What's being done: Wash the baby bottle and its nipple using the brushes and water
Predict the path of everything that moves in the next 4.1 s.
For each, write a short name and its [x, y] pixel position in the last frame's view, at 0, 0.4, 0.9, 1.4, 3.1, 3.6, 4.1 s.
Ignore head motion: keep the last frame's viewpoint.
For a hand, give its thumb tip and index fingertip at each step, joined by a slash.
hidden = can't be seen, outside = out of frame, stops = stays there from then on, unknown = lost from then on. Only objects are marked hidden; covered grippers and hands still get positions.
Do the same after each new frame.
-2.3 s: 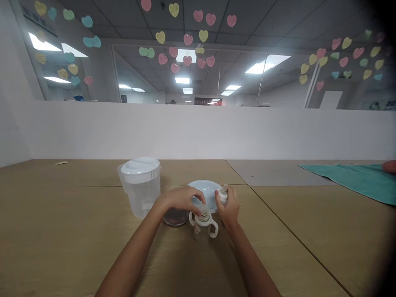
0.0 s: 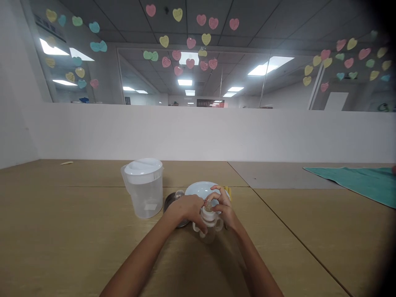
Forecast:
left hand: [206, 232]/[200, 217] [205, 232]/[202, 218] [204, 230]/[201, 220] [205, 231]/[201, 221] [215, 236]/[210, 219] [212, 233]/[212, 216] [220, 231]/[219, 210]
right hand: [217, 209]/[213, 190] [216, 209]/[210, 192] [215, 211]/[212, 201] [211, 216]/[212, 197] unknown

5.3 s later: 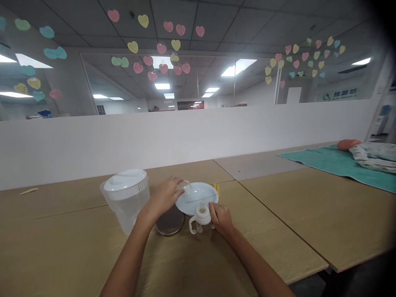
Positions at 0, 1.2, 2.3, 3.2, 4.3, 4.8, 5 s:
clear dome bottle cap: [187, 188] [203, 206] [200, 205] [201, 210] [195, 197] [193, 206] [194, 206]
left hand: [182, 189]/[184, 183] [203, 209]/[206, 203] [201, 210]/[204, 194] [201, 225]/[206, 200] [195, 209]/[197, 189] [188, 210]/[197, 193] [189, 211]/[197, 196]
right hand: [210, 204]/[211, 214] [210, 205]/[211, 217] [209, 209]/[208, 216] [199, 225]/[203, 201] [197, 224]/[204, 197] [198, 224]/[202, 201] [198, 224]/[202, 202]

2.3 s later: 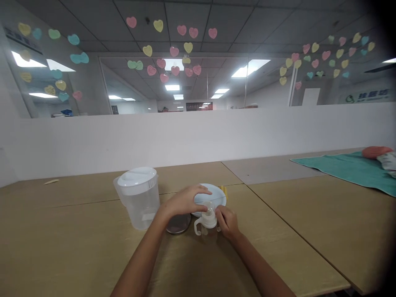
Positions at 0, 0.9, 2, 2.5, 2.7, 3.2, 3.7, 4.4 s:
clear dome bottle cap: [209, 205] [208, 210] [205, 197] [201, 206] [201, 206] hidden hidden hidden
left hand: [210, 210]/[213, 195] [209, 225]/[214, 201] [203, 209]/[206, 189] [195, 209]/[205, 193] [196, 210]/[205, 196] [207, 220]/[219, 205] [212, 207]/[216, 206] [208, 207]/[211, 201]
right hand: [217, 210]/[216, 218] [206, 226]/[211, 202] [204, 224]/[212, 198] [205, 224]/[210, 201] [205, 224]/[210, 203] [205, 223]/[211, 204] [205, 224]/[212, 211] [202, 223]/[212, 215]

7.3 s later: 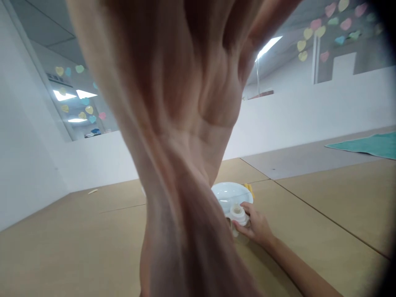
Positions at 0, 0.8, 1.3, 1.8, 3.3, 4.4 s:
clear baby bottle with white handles: [238, 224] [239, 225] [238, 223] [236, 225] [240, 219] [245, 229]
white bottle ring with nipple: [238, 212] [238, 211] [239, 213] [238, 211] [253, 213] [252, 197]
right hand: [235, 221]/[237, 209] [235, 220]/[238, 205] [234, 219]/[238, 206] [235, 219]/[239, 205] [247, 216]/[256, 214] [246, 200]/[253, 192]

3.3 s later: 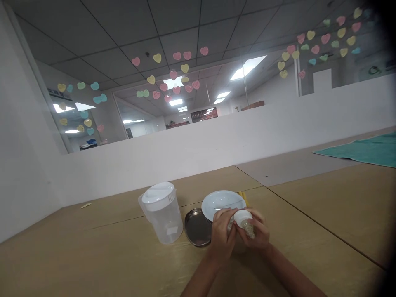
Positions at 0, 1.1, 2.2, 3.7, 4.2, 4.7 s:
clear baby bottle with white handles: [231, 226] [236, 235] [236, 235] [236, 235] [231, 237] [231, 235]
white bottle ring with nipple: [244, 219] [243, 205] [236, 211] [216, 218] [219, 214] [219, 214]
clear plastic pitcher with white lid: [163, 213] [163, 213] [163, 213] [163, 213] [163, 212] [178, 206]
left hand: [237, 223]/[239, 211] [221, 208]/[225, 202] [237, 224]/[241, 215] [210, 214]/[213, 210] [176, 210]/[146, 216] [186, 212]/[173, 203]
right hand: [240, 224]/[248, 221] [240, 209]/[246, 200] [239, 218]/[241, 217] [246, 213]/[234, 207] [242, 217]/[236, 211] [238, 218]/[239, 226]

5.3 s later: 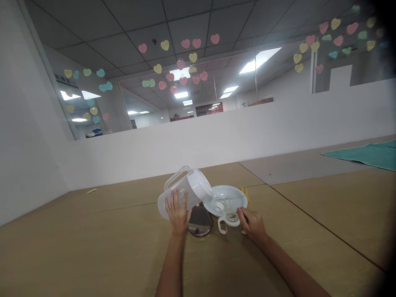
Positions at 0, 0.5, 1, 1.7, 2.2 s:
clear plastic pitcher with white lid: [185, 194] [183, 194] [196, 194] [195, 192] [167, 195]
left hand: [190, 205]/[186, 193] [191, 201]/[174, 190] [197, 208]/[186, 198] [198, 206]/[186, 194] [183, 198]/[154, 199]

